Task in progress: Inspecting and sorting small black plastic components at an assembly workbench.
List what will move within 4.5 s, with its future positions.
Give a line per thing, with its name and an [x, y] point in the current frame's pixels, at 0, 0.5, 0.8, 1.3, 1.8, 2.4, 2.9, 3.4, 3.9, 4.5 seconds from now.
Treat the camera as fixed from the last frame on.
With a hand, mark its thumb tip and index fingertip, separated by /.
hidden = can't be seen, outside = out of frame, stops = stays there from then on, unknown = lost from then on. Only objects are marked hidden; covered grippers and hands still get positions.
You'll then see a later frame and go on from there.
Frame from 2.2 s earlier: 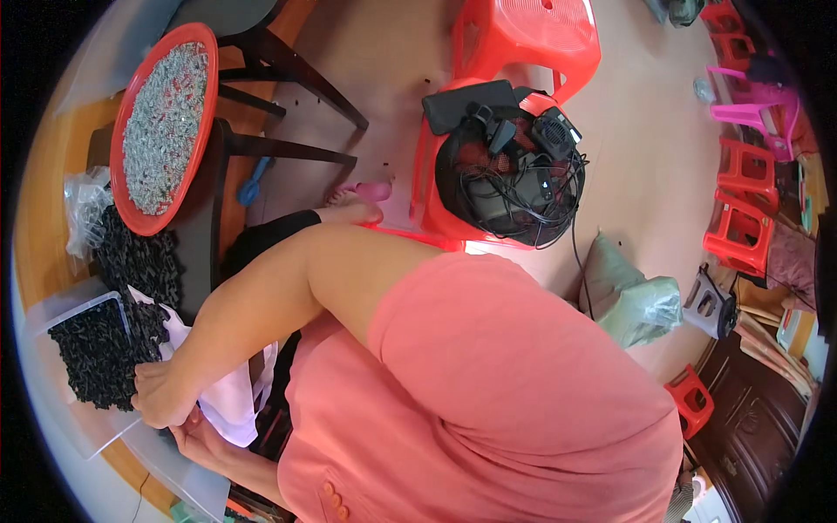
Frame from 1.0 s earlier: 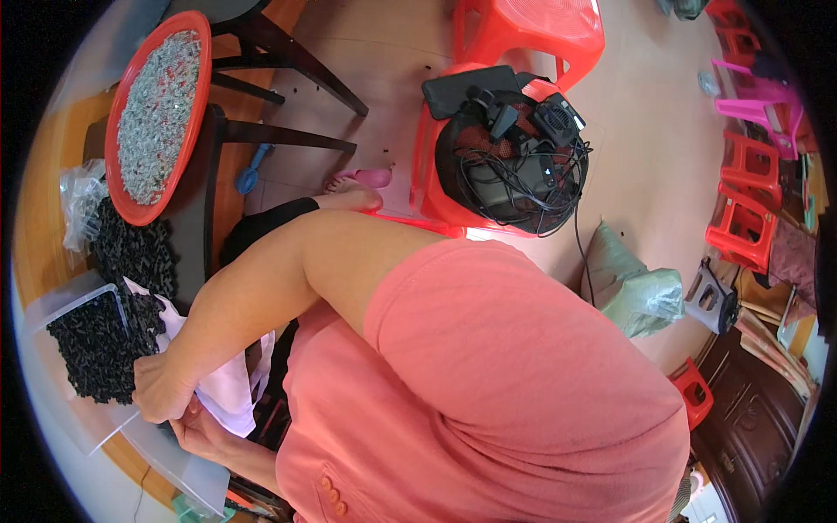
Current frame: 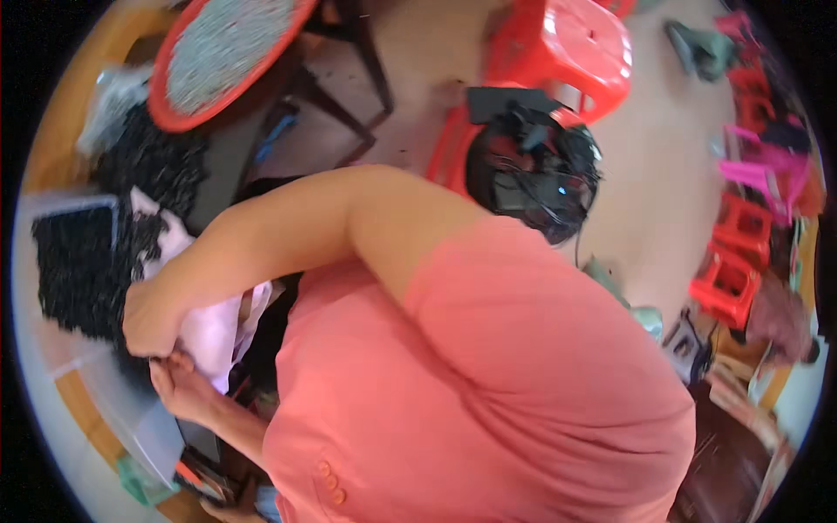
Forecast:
left hand: [153, 365]/[158, 351] [152, 348]/[153, 339] [152, 353]/[152, 344] [155, 359]/[155, 345] [157, 360]/[158, 348] [155, 361]/[157, 351] [154, 361]/[156, 352] [156, 358]/[158, 348] [155, 352]/[155, 343] [169, 342]/[171, 337]
right hand: [160, 346]/[158, 340] [159, 347]/[157, 337] [163, 348]/[157, 340] [161, 350]/[156, 347] [162, 352]/[155, 347] [161, 353]/[156, 350] [162, 352]/[157, 351] [167, 351]/[162, 348] [163, 346]/[161, 341] [178, 324]/[173, 315]

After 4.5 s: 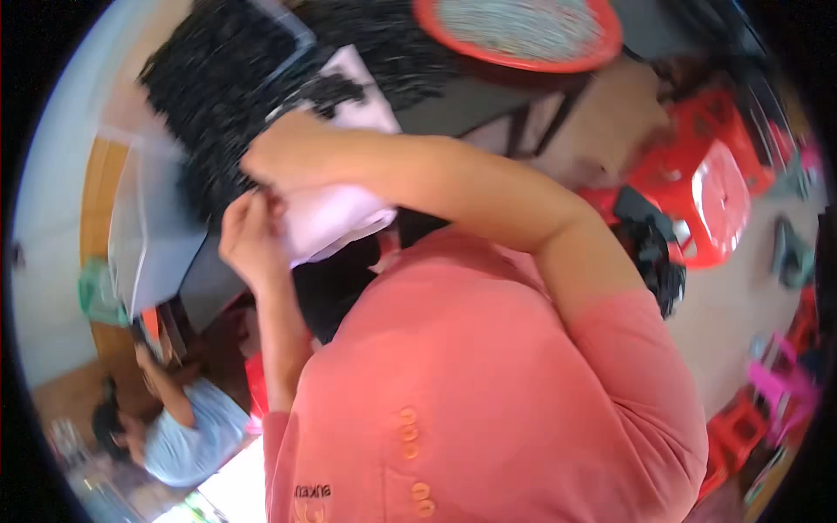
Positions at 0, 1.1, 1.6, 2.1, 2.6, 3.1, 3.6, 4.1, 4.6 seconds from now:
small black plastic component: hidden [278, 188] [274, 200] [268, 192] [275, 175] [258, 179] [267, 183] [265, 180] [240, 210]
small black plastic component: hidden [279, 168] [288, 167] [291, 173] [294, 166] [266, 160] [262, 172] [269, 171] [288, 166]
left hand: [255, 194]/[259, 192] [279, 195]/[279, 191] [277, 208]/[276, 202] [269, 197]/[264, 199] [276, 189]/[269, 187] [258, 187]/[256, 184] [270, 188]/[268, 180] [267, 187]/[265, 177] [241, 220]/[239, 209]
right hand: [279, 186]/[278, 175] [304, 125]/[289, 125] [297, 143]/[286, 143] [310, 156]/[297, 158] [310, 163]/[298, 160] [274, 162]/[271, 154] [266, 164]/[263, 168] [271, 165]/[267, 166] [294, 146]/[283, 147]

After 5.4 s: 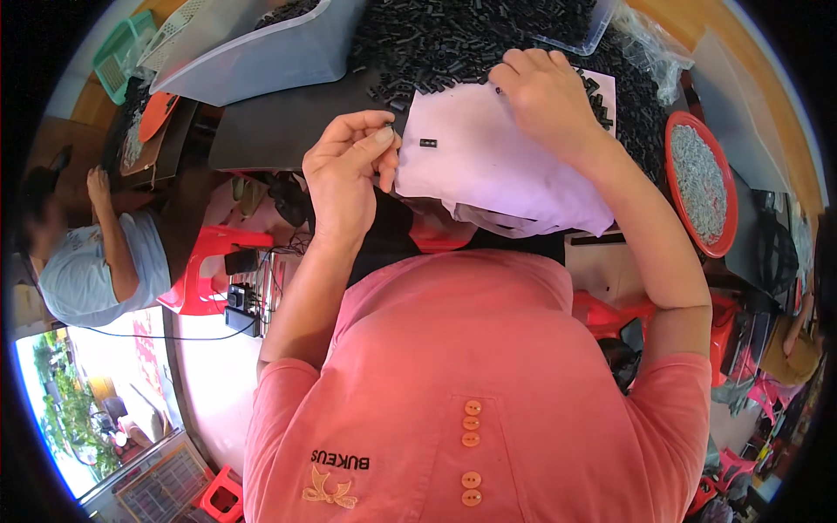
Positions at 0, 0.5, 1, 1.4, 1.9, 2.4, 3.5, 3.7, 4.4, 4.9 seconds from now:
small black plastic component: [388, 124] [391, 129] [497, 88] [496, 100] [492, 101] [492, 102] [496, 105] stops
left hand: [385, 130]/[388, 116] [388, 135]/[393, 121] [493, 94]/[498, 82] [494, 106]/[499, 96] [494, 109]/[496, 99] [492, 107]/[493, 98] [495, 111]/[499, 102] stops
right hand: [505, 95]/[505, 83] [438, 146]/[442, 141] [551, 47]/[551, 38] [576, 61]/[570, 57] [583, 75]/[574, 67] [576, 72]/[569, 63] [545, 79]/[538, 65] [532, 74]/[524, 53] [535, 55]/[517, 37] [553, 31]/[547, 21]

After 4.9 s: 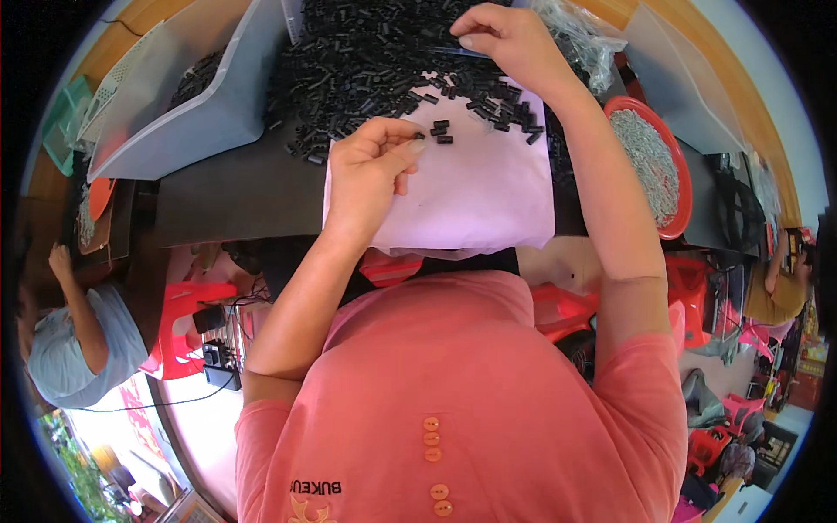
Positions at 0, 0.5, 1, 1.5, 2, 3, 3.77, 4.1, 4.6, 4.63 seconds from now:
right hand: [467, 40]/[461, 30] outside [570, 172]/[580, 145] [576, 205]/[611, 177] [559, 188]/[591, 151] [552, 129]/[561, 106] [554, 156]/[559, 153] [548, 134]/[552, 131] [539, 103]/[533, 96] [540, 102]/[534, 96]

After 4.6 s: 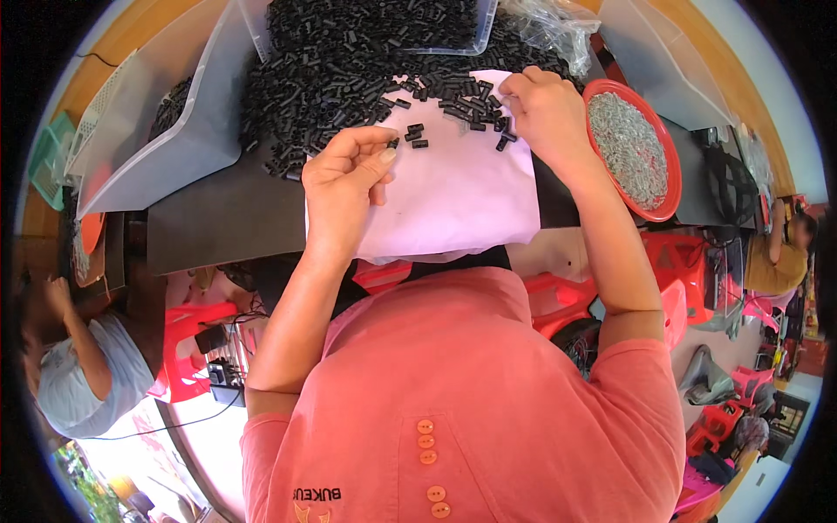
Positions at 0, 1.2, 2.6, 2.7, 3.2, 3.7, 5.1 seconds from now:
small black plastic component: [394, 144] [392, 146] [369, 130] [370, 130] [376, 132] [376, 138] [373, 141]
left hand: [391, 152]/[393, 138] [393, 154]/[397, 140] [366, 136]/[372, 128] [370, 138]/[371, 129] [374, 138]/[375, 130] [377, 145]/[378, 140] [370, 146]/[372, 143]
right hand: [516, 94]/[510, 88] [435, 83]/[411, 80] [373, 121]/[363, 114] [375, 123]/[363, 116] [385, 123]/[379, 116] [387, 127]/[379, 119] [389, 135]/[376, 127]

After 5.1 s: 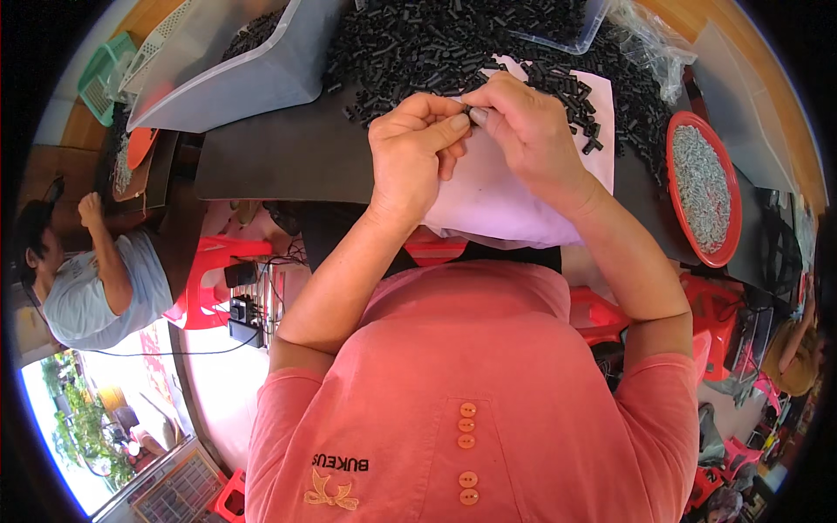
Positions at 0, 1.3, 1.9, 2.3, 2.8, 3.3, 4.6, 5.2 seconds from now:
small black plastic component: [467, 112] hidden outside hidden hidden hidden hidden hidden
left hand: [463, 117]/[465, 115] [463, 119]/[470, 128] outside [503, 107]/[502, 102] [520, 119]/[520, 114] [522, 111]/[527, 104] [495, 129]/[503, 120] [488, 108]/[503, 98]
right hand: [484, 111]/[474, 99] [469, 135]/[482, 128] [591, 31]/[589, 17] [586, 58]/[585, 54] [593, 62]/[592, 61] [586, 63]/[585, 64] [554, 82]/[546, 74] [539, 86]/[536, 87]

